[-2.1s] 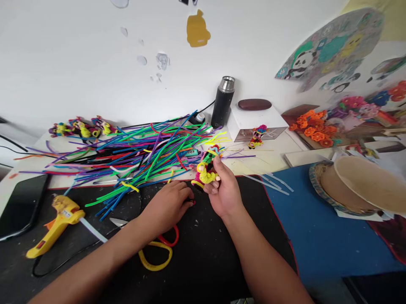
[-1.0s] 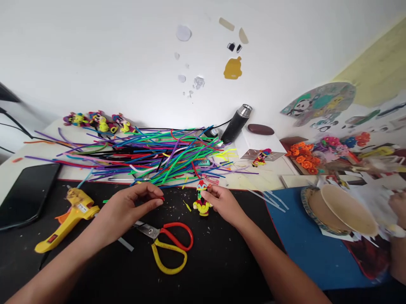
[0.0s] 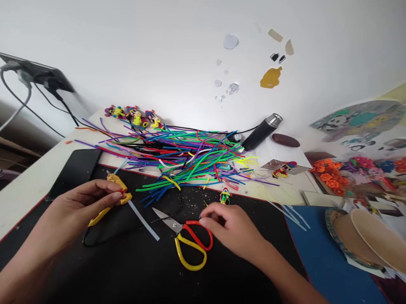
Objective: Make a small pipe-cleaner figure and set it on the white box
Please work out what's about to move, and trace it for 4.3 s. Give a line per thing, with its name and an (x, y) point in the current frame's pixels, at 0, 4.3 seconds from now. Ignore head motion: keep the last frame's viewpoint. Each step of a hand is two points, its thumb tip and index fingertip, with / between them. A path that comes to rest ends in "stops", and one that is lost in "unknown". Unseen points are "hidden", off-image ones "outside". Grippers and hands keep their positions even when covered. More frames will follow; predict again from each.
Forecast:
yellow hot glue gun: (117, 193) (177, 194)
left hand: (129, 193)/(122, 193) (158, 179)/(151, 173)
right hand: (202, 219)/(202, 220) (181, 213)/(162, 211)

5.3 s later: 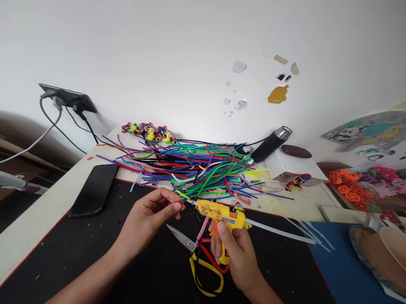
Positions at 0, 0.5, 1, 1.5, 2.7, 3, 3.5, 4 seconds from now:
yellow hot glue gun: (222, 217) (219, 216) (216, 218) (214, 219) stops
tiny red pipe-cleaner piece: (182, 204) (181, 205) (177, 205) (177, 206) stops
short pink pipe cleaner: (202, 230) (202, 230) (191, 233) (179, 245) stops
left hand: (184, 203)/(179, 204) (183, 206)/(179, 206) (178, 203)/(175, 205) (178, 206)/(174, 206) stops
right hand: (218, 220)/(206, 232) (213, 221)/(209, 241) (210, 223)/(215, 256) (208, 223)/(213, 257) stops

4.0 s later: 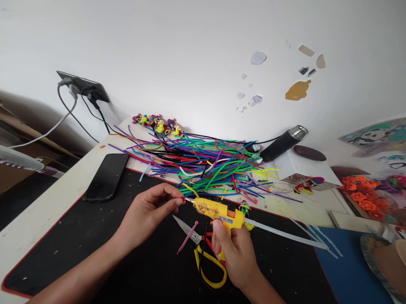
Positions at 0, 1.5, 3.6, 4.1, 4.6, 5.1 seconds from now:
yellow hot glue gun: (220, 215) (220, 216) (122, 216) (129, 224) (137, 221) (137, 221)
tiny red pipe-cleaner piece: (183, 199) (182, 200) hidden hidden hidden (244, 224)
right hand: (214, 219)/(218, 253) (213, 221)/(218, 254) (109, 217)/(111, 237) (116, 241)/(136, 241) (229, 232)/(224, 241) (256, 217)/(250, 220)

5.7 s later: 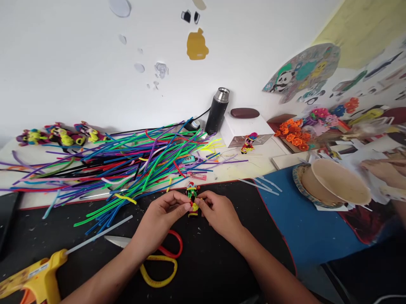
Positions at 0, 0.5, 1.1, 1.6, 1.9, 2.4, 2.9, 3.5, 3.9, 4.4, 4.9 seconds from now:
multicolored pipe-cleaner figure: (192, 200) (192, 198) (186, 199) (179, 208) (179, 206) (174, 185) (175, 181) (182, 184) (182, 187) (177, 192) (172, 198)
tiny red pipe-cleaner piece: (191, 204) (191, 213) (179, 222) (170, 236) (165, 231) (141, 171) (160, 188) (153, 180) (155, 180) (156, 180) (155, 183)
left hand: (193, 203)/(190, 204) (190, 212)/(188, 213) (176, 221)/(176, 224) (167, 236)/(167, 240) (159, 230)/(161, 233) (141, 171)/(138, 173) (159, 185)/(159, 188) (153, 181)/(152, 181) (154, 179)/(153, 174) (155, 179)/(153, 181) (158, 184)/(153, 188)
right hand: (197, 199)/(196, 202) (196, 197)/(198, 199) (188, 191)/(187, 197) (178, 198)/(167, 212) (181, 191)/(172, 208) (176, 173)/(176, 184) (174, 173)/(175, 178) (179, 181)/(174, 184) (181, 185)/(173, 186) (176, 191)/(167, 193) (174, 197)/(165, 199)

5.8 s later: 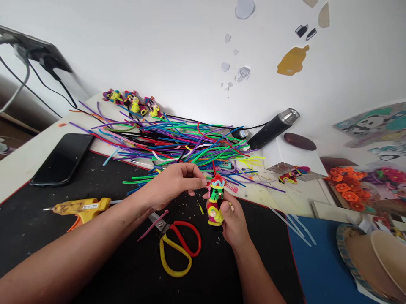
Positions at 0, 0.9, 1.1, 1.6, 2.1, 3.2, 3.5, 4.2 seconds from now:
left hand: (211, 185)/(203, 185) (213, 185)/(204, 186) (213, 185)/(204, 187) (214, 181)/(206, 184) (214, 183)/(206, 188) (216, 182)/(207, 188) (216, 182)/(207, 188) (214, 173)/(200, 188)

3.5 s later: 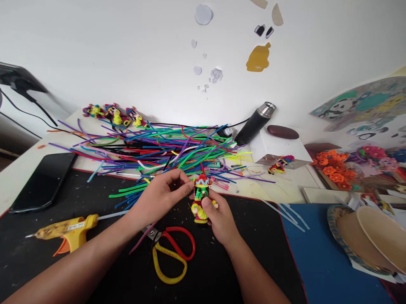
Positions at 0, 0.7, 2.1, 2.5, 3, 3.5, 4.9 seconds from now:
left hand: (198, 183)/(192, 190) (194, 174)/(185, 191) (196, 178)/(188, 190) stops

